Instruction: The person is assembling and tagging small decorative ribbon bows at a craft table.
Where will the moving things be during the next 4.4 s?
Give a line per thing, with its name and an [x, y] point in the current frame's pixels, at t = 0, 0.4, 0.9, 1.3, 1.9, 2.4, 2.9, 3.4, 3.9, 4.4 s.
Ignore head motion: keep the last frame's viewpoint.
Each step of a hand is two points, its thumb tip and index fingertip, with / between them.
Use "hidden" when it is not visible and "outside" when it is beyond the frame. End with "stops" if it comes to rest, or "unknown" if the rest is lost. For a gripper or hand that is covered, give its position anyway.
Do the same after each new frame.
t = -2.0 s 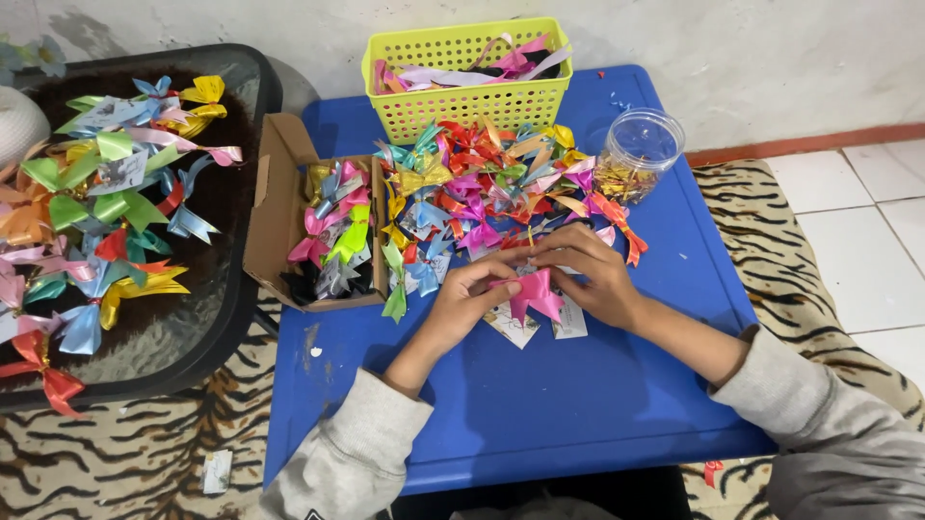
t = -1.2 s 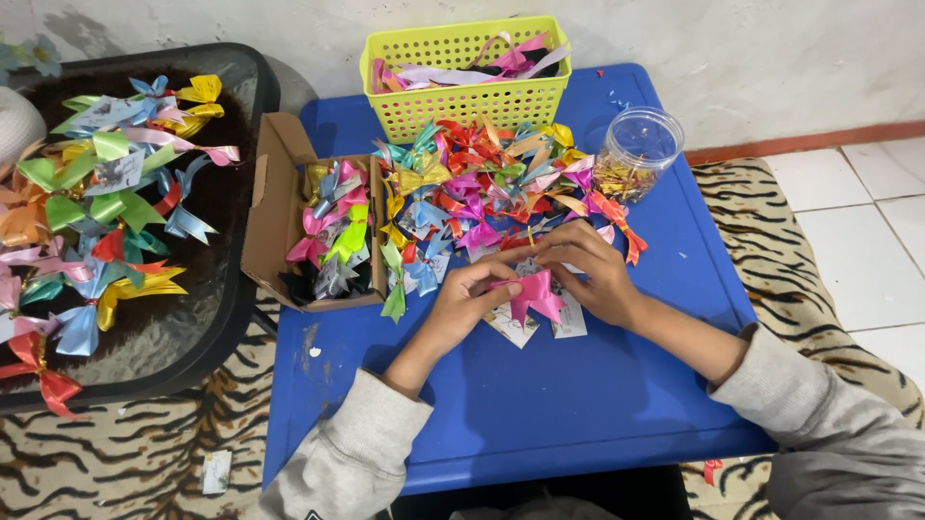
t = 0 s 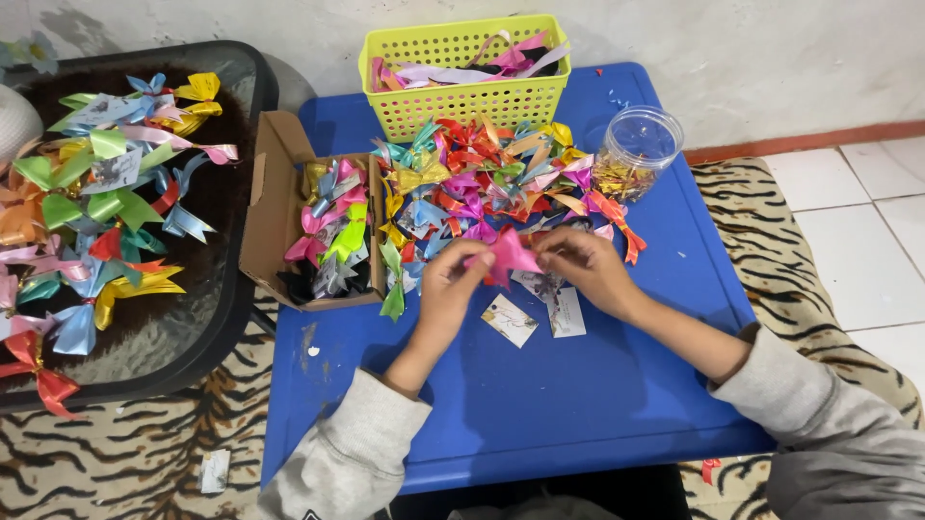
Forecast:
pink satin ribbon bow with gold twist tie: [509, 256] [502, 253] [520, 264] [524, 268] [527, 272] [524, 272] [526, 268] [528, 271] [528, 276] [524, 279]
left hand: [493, 257]/[494, 257] [490, 252]/[493, 253] [506, 263]/[507, 260] [509, 268]/[512, 266] [515, 268]/[517, 263] stops
right hand: [540, 257]/[534, 253] [522, 291]/[519, 286] [522, 286]/[530, 282] [520, 287]/[524, 282] [520, 287]/[526, 274] [522, 288]/[519, 255] [524, 283]/[524, 250] [525, 284]/[523, 246] [529, 292]/[523, 248] [525, 291]/[522, 259]

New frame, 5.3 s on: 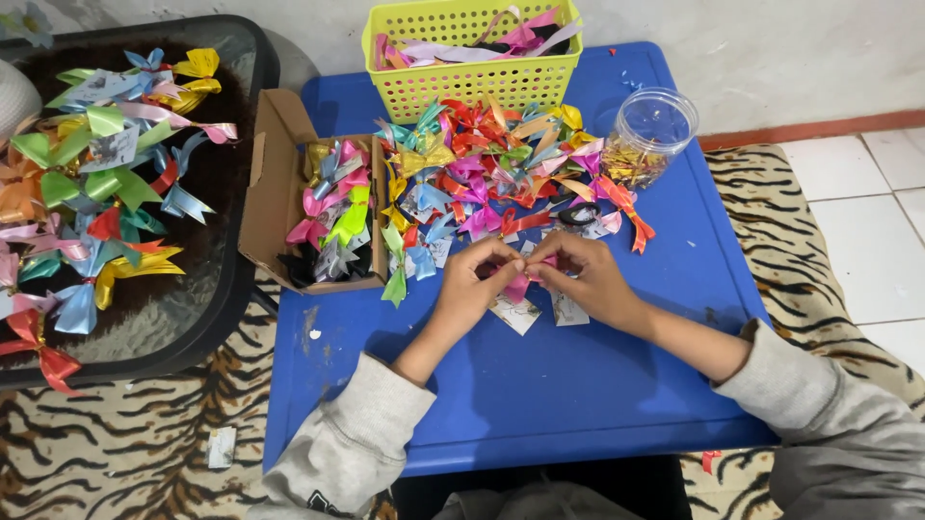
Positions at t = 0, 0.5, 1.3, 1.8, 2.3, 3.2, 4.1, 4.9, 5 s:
right hand: [529, 268]/[529, 262] [526, 276]/[526, 267] [530, 265]/[527, 247] [527, 265]/[526, 254] [529, 266]/[531, 252] [527, 267]/[534, 252] [525, 277]/[521, 280] [528, 273]/[530, 245] [530, 272]/[531, 245]

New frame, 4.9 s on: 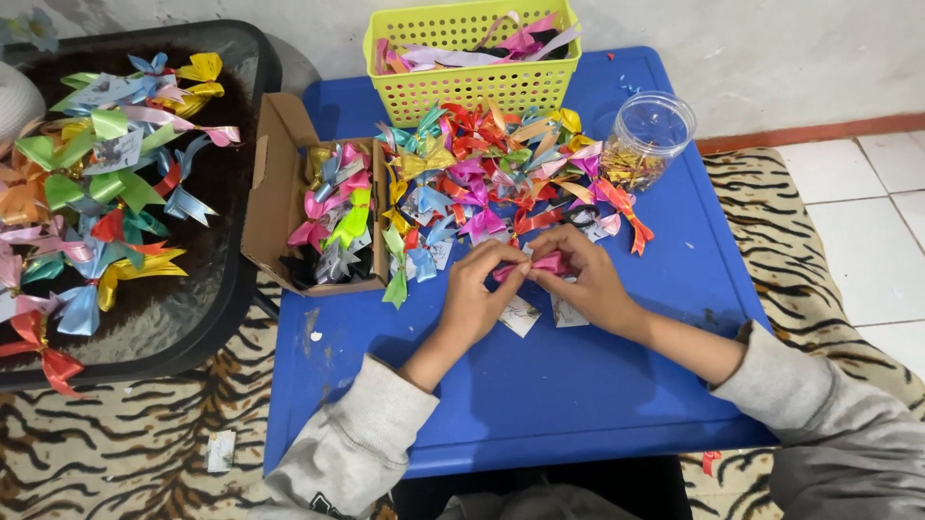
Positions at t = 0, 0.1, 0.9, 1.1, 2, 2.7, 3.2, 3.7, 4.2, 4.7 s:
pink satin ribbon bow with gold twist tie: [530, 267] [531, 267] [525, 273] [523, 273] [528, 264] [530, 262] [528, 261] [551, 293] [543, 286] [544, 287]
left hand: [528, 264]/[530, 262] [525, 262]/[529, 262] [517, 257]/[524, 258] [517, 253]/[524, 252] [531, 266]/[532, 259] [527, 261]/[530, 257] [527, 262]/[528, 258] [544, 293]/[544, 293] [540, 285]/[539, 286] [539, 285]/[538, 288]
right hand: [528, 274]/[530, 247] [530, 273]/[530, 246] [522, 273]/[521, 272] [526, 268]/[523, 268] [526, 272]/[531, 255] [530, 272]/[532, 245] [530, 270]/[542, 239] [483, 291]/[470, 265] [472, 279]/[467, 261] [467, 280]/[470, 267]

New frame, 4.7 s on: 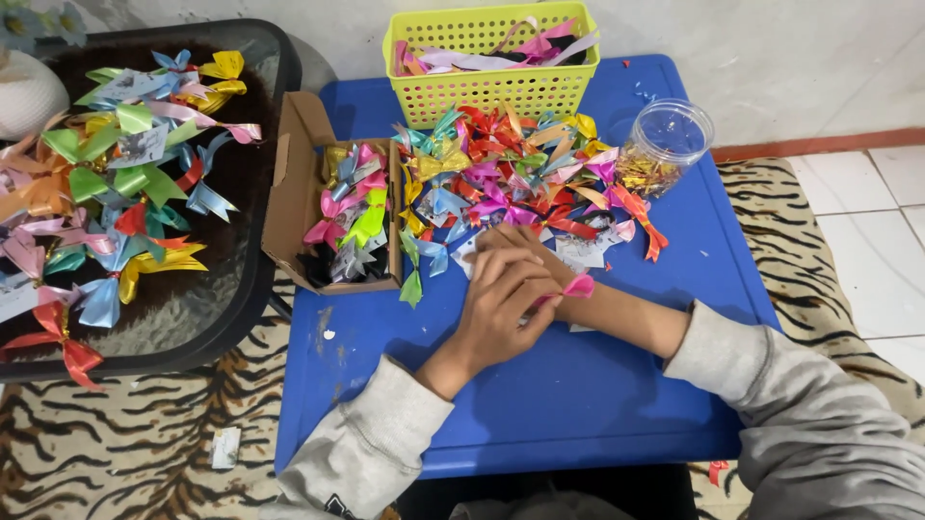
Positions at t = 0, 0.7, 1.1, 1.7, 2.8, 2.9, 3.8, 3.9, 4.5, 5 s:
pink satin ribbon bow with gold twist tie: [564, 292] [466, 239] [475, 235] [472, 226] [513, 247] [514, 248] [518, 251] [516, 250] [511, 250] [508, 253]
small white printed paper tag: [465, 257] [480, 283] [487, 292] [517, 234] [516, 228] [516, 231] [520, 235] [518, 234] [515, 237] [513, 241]
left hand: [559, 290]/[558, 293] [476, 224]/[474, 225] [485, 231]/[479, 226] [472, 225]/[470, 221] [516, 251]/[499, 214] [517, 249]/[502, 215] [522, 252]/[508, 222] [519, 249]/[505, 221] [513, 249]/[505, 228] [505, 248]/[502, 228]
right hand: [484, 283]/[488, 269] [484, 293]/[477, 265] [494, 301]/[482, 272] [531, 243]/[524, 228] [540, 228]/[534, 221] [538, 231]/[532, 224] [545, 230]/[536, 224] [545, 232]/[534, 225] [537, 239]/[528, 234] [530, 243]/[520, 241]

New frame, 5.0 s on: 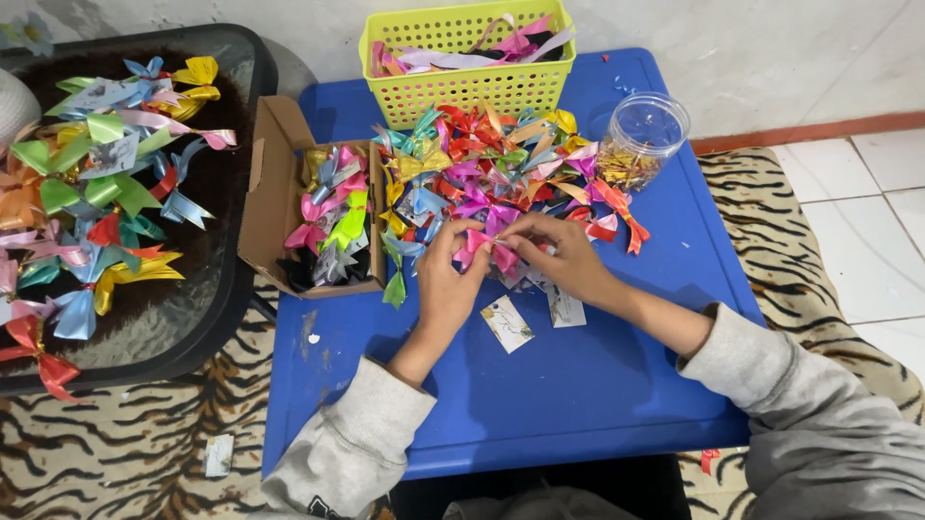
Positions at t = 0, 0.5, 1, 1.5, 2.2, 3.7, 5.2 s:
small white printed paper tag: [491, 238] [499, 241] [500, 248] [502, 256] [505, 257] [507, 264] [501, 267]
left hand: [484, 246]/[480, 225] [483, 239]/[479, 225] [496, 247]/[489, 209] [491, 251]/[493, 225] [499, 248]/[499, 228] [502, 250]/[506, 243] [502, 250]/[504, 246]

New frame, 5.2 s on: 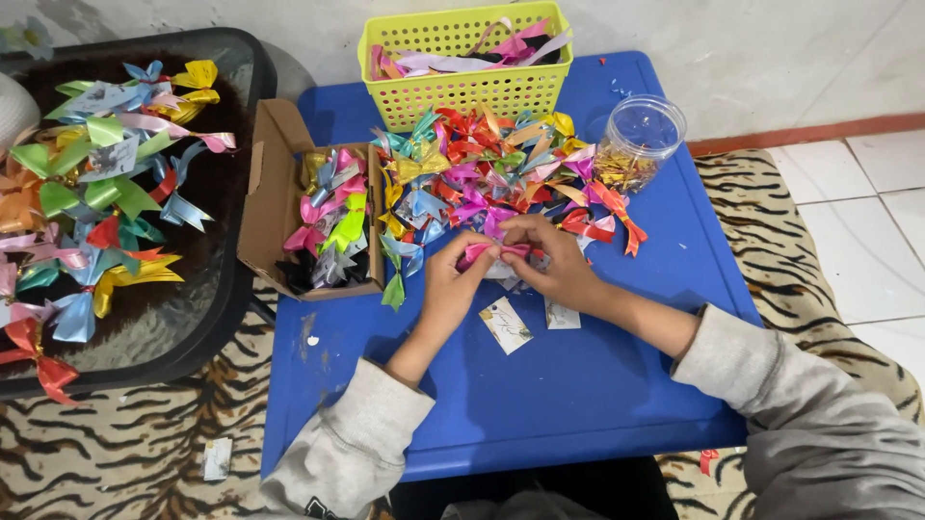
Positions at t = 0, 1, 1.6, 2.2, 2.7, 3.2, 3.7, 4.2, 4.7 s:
pink satin ribbon bow with gold twist tie: [499, 251] [491, 241] [426, 250] [316, 225] stops
small white printed paper tag: [500, 269] [488, 261] [412, 257] [328, 252] [335, 257] [325, 247] stops
left hand: [501, 251]/[503, 247] [468, 231]/[479, 222] [501, 262]/[505, 258] [497, 259]/[504, 253] [501, 256]/[510, 254] [481, 259]/[482, 239] [687, 349]/[722, 337] [574, 311]/[596, 309] [481, 229]/[492, 219]
right hand: [503, 256]/[498, 224] [524, 250]/[506, 253] [429, 253]/[412, 248] [353, 257]/[344, 254] [374, 272]/[357, 272] [381, 203]/[351, 195] [468, 82]/[471, 85] [521, 21]/[522, 22] [521, 24]/[538, 30]

